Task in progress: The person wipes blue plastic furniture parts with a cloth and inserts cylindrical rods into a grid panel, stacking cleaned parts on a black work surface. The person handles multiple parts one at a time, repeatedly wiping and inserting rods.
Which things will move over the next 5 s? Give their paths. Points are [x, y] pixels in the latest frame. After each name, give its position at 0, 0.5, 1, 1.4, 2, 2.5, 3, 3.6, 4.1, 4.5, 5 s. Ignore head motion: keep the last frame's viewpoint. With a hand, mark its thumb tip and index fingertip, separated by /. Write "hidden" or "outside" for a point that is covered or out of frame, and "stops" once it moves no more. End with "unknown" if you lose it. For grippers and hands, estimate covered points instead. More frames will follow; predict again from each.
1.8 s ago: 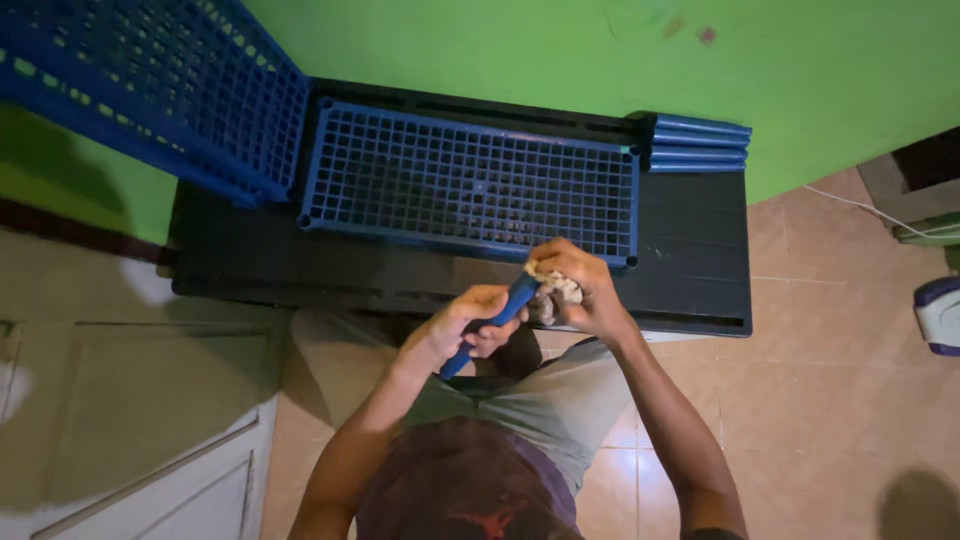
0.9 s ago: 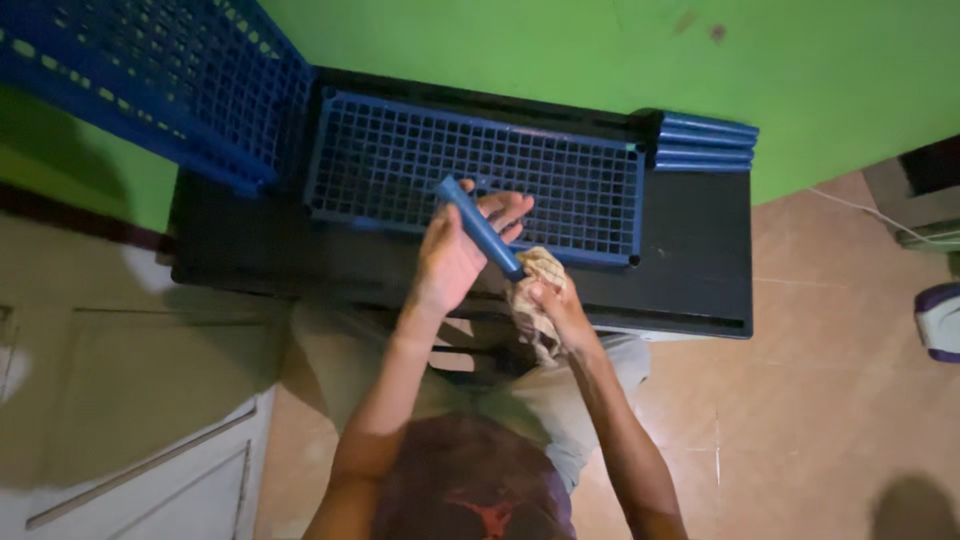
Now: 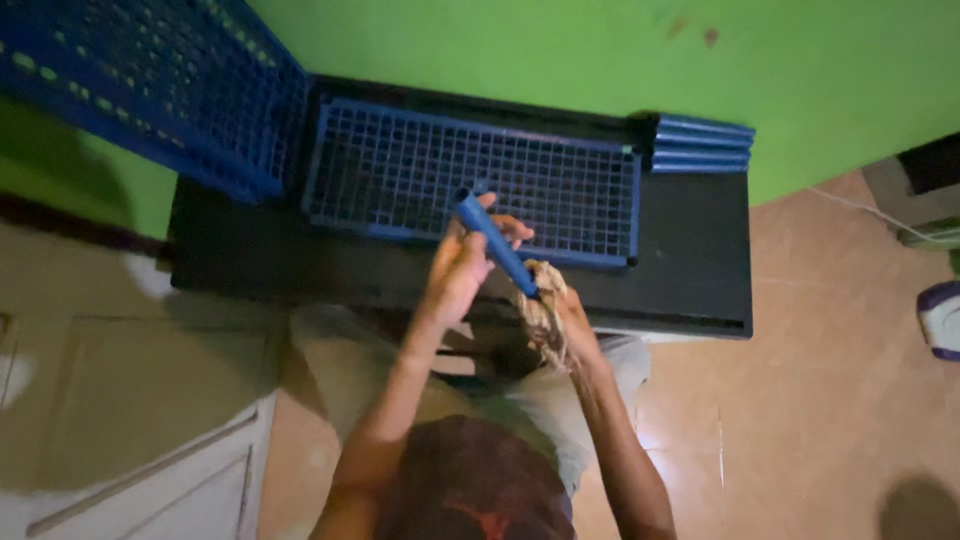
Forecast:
beige cloth: [545, 307] [524, 264] [546, 248] [510, 289] [468, 286] [475, 271] [465, 277] stops
blue plastic rod: [497, 243] [463, 223] [469, 243] [445, 246] [433, 245] [662, 191] [715, 126] stops
blue plastic rod: [699, 166] [699, 166] [699, 166] [699, 166] [699, 166] [699, 166] [699, 166] [699, 166] [700, 193] stops
left hand: [467, 237]/[484, 209] [471, 216]/[453, 199] [465, 216]/[467, 206] [424, 222]/[431, 212] [380, 245]/[387, 222] [515, 280]/[502, 247] [483, 287]/[479, 267] stops
right hand: [543, 281]/[522, 278] [509, 281]/[526, 245] [529, 256]/[540, 227] [498, 291]/[516, 262] [506, 262]/[510, 237] [668, 212]/[667, 187] [709, 134]/[702, 115] [697, 160]/[707, 139] [660, 204]/[690, 171] [662, 205]/[691, 172] [684, 191]/[690, 171]

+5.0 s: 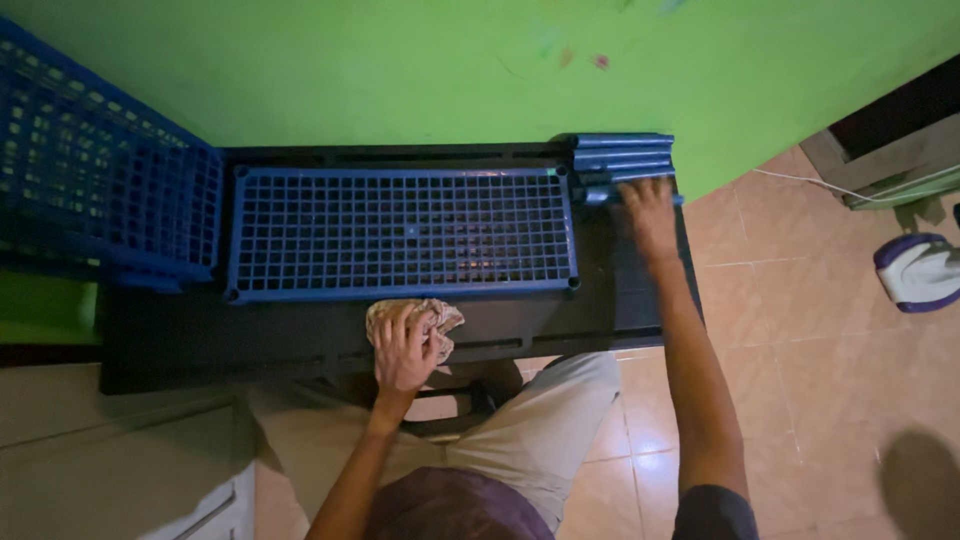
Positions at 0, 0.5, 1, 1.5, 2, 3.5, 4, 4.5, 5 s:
beige cloth: [414, 322] [414, 318] [449, 320] [531, 254] [252, 258] [505, 200] [588, 340] [403, 262] [482, 263]
blue plastic grid panel: [406, 231] [406, 231] [406, 231] [416, 230] [424, 249] [320, 254] [434, 285] [458, 286] [463, 302]
left hand: [433, 328]/[424, 309] [431, 324]/[423, 308] [444, 316]/[441, 300] [273, 285]/[239, 272] [279, 319]/[252, 305] [145, 290]/[111, 285] [214, 262]/[227, 233] [292, 263]/[290, 235] [305, 282]/[301, 254]
right hand: [617, 202]/[618, 182] [613, 177]/[613, 152] [497, 334]/[503, 292] [532, 262]/[541, 232] [260, 279]/[239, 260] [473, 226]/[502, 173] [581, 330]/[589, 320] [411, 248]/[422, 221] [491, 280]/[470, 246]

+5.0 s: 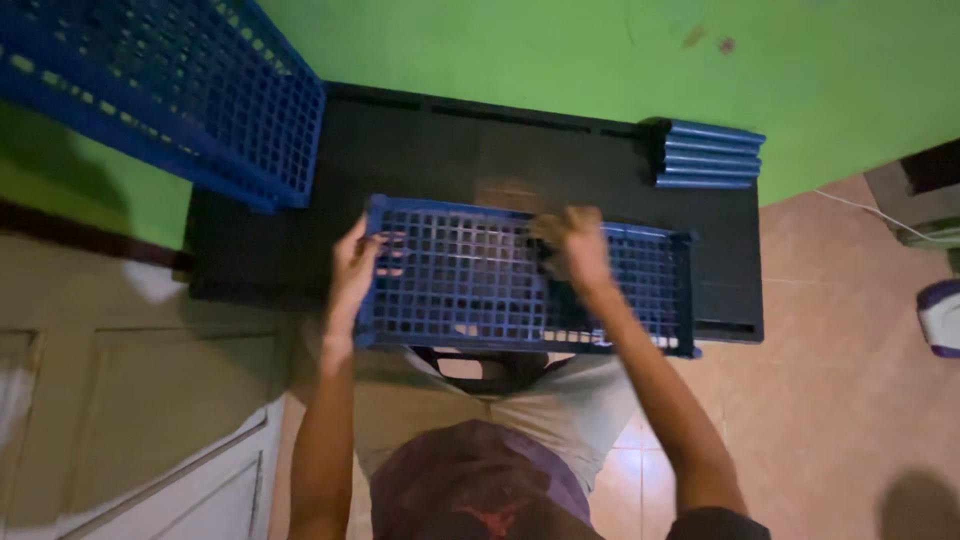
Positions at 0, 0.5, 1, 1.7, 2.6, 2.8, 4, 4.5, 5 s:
beige cloth: [552, 243] [422, 195] [403, 202] [671, 218] [660, 355] [663, 353] [544, 237] [532, 155] [312, 283]
blue plastic grid panel: [528, 279] [546, 273] [537, 274] [498, 271] [493, 278] [506, 250] [321, 175] [204, 95] [209, 93]
left hand: [379, 234]/[377, 204] [387, 235]/[384, 206] [384, 229]/[378, 201] [351, 221]/[350, 194] [350, 218]/[347, 192] [323, 194]/[320, 184] [116, 129]/[111, 34] [30, 95]/[20, 24] [47, 89]/[48, 46]
right hand: [558, 262]/[545, 224] [447, 194]/[443, 174] [406, 177]/[402, 190] [673, 218]/[675, 216] [663, 342]/[674, 339] [659, 331]/[663, 324] [565, 229]/[559, 208] [530, 181]/[546, 150] [327, 301]/[321, 283]

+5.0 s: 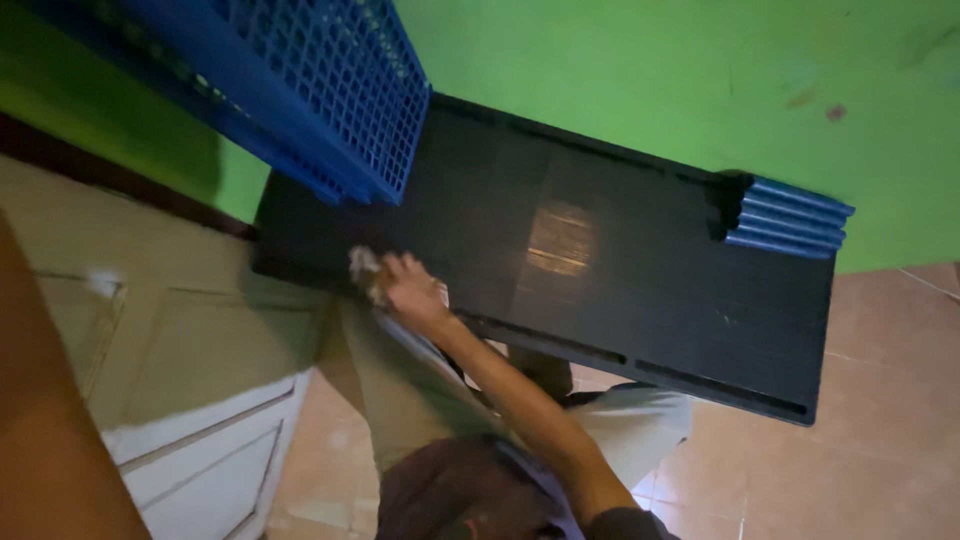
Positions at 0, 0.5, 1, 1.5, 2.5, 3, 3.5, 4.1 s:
beige cloth: [375, 276] [543, 211] [606, 193] [423, 219] [943, 498] [764, 330] [765, 337] [765, 338]
blue plastic grid panel: [330, 83] [383, 126] [331, 62] [331, 62] [331, 62] [331, 62] [331, 62] [369, 70]
left hand: [217, 65]/[224, 25] [420, 86]/[411, 50] [345, 280]/[343, 266] [332, 280]/[331, 266] [382, 256]/[388, 243] [282, 181]/[284, 166] outside outside
right hand: [386, 296]/[383, 278] [521, 240]/[539, 212] [588, 206]/[582, 197] [456, 231]/[448, 226] [934, 475]/outside [733, 357]/[773, 330] [737, 359]/[782, 339] [734, 357]/[777, 338]

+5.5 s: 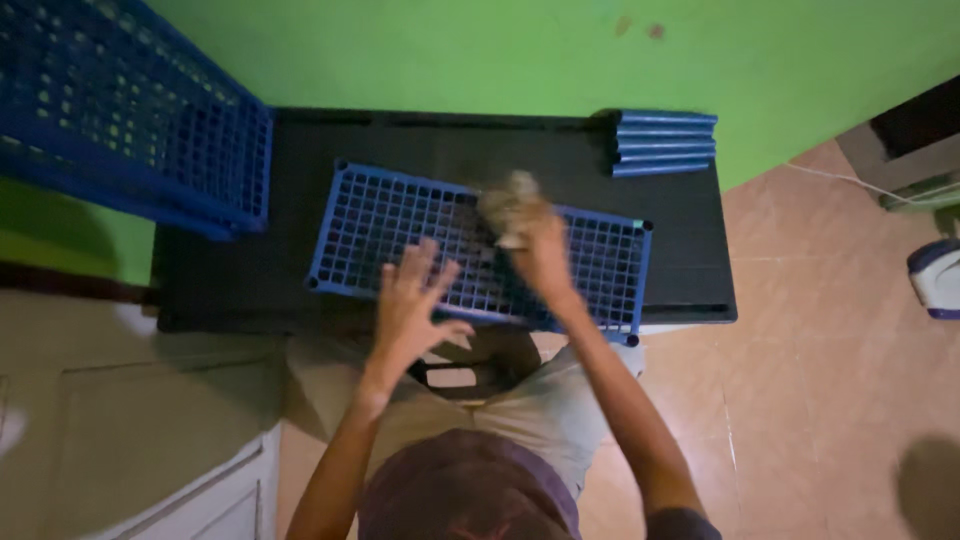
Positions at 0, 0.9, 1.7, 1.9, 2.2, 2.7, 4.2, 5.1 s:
beige cloth: [510, 207] [647, 309] [645, 287] [613, 333] [466, 310] [271, 204] [662, 249] [686, 238]
blue plastic grid panel: [480, 252] [482, 254] [463, 251] [464, 248] [459, 241] stops
left hand: [463, 332]/[446, 270] [481, 322]/[472, 278] [477, 316]/[457, 274] [473, 312]/[455, 269] [471, 325]/[464, 284] [315, 206]/[294, 189] [416, 277]/[409, 244] [434, 269]/[420, 231]
right hand: [517, 244]/[521, 223] [657, 306]/[656, 300] [659, 294]/[657, 279] [619, 325]/[609, 338] [498, 320]/[508, 287] [428, 311]/[437, 250] [666, 244]/[675, 217] [670, 177]/[681, 153]

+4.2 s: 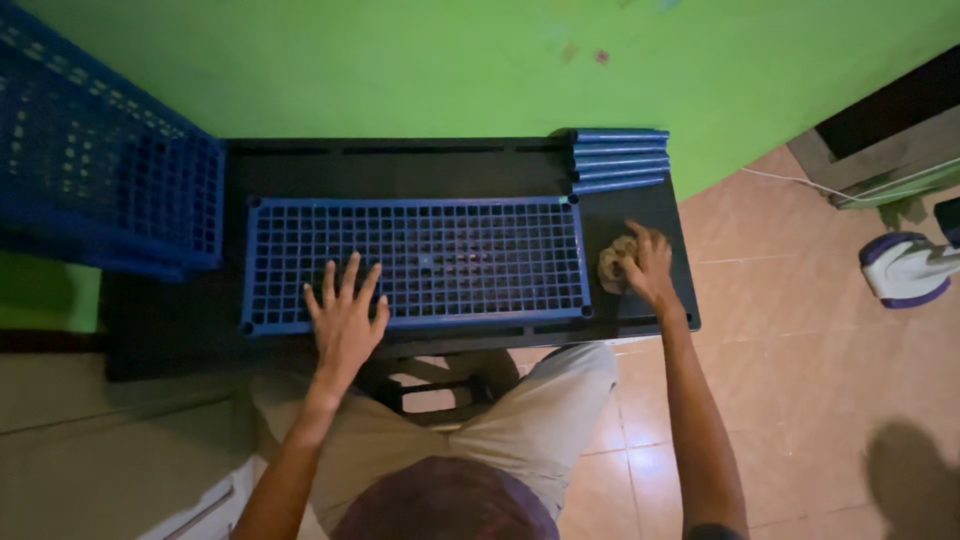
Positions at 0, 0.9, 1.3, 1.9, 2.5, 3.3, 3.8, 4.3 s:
beige cloth: [618, 262] [630, 259] [630, 259] [502, 260] [451, 312] [456, 345] [463, 325] [499, 304]
blue plastic rod: [618, 185] [628, 182] [487, 276] [496, 303] [439, 267] [434, 264] [460, 287] [482, 285]
left hand: [382, 299]/[373, 266] [399, 289]/[382, 252] [498, 268]/[507, 247] [488, 274]/[497, 248] [432, 225]/[444, 252] [425, 244]/[438, 233] [474, 297]/[467, 276] [496, 289]/[479, 270]
right hand: [628, 252]/[635, 226] [625, 190]/[633, 166] [581, 238]/[583, 222] [525, 241]/[514, 234] [456, 312]/[466, 282] [467, 328]/[466, 305] [500, 303]/[495, 264] [541, 280]/[525, 253]

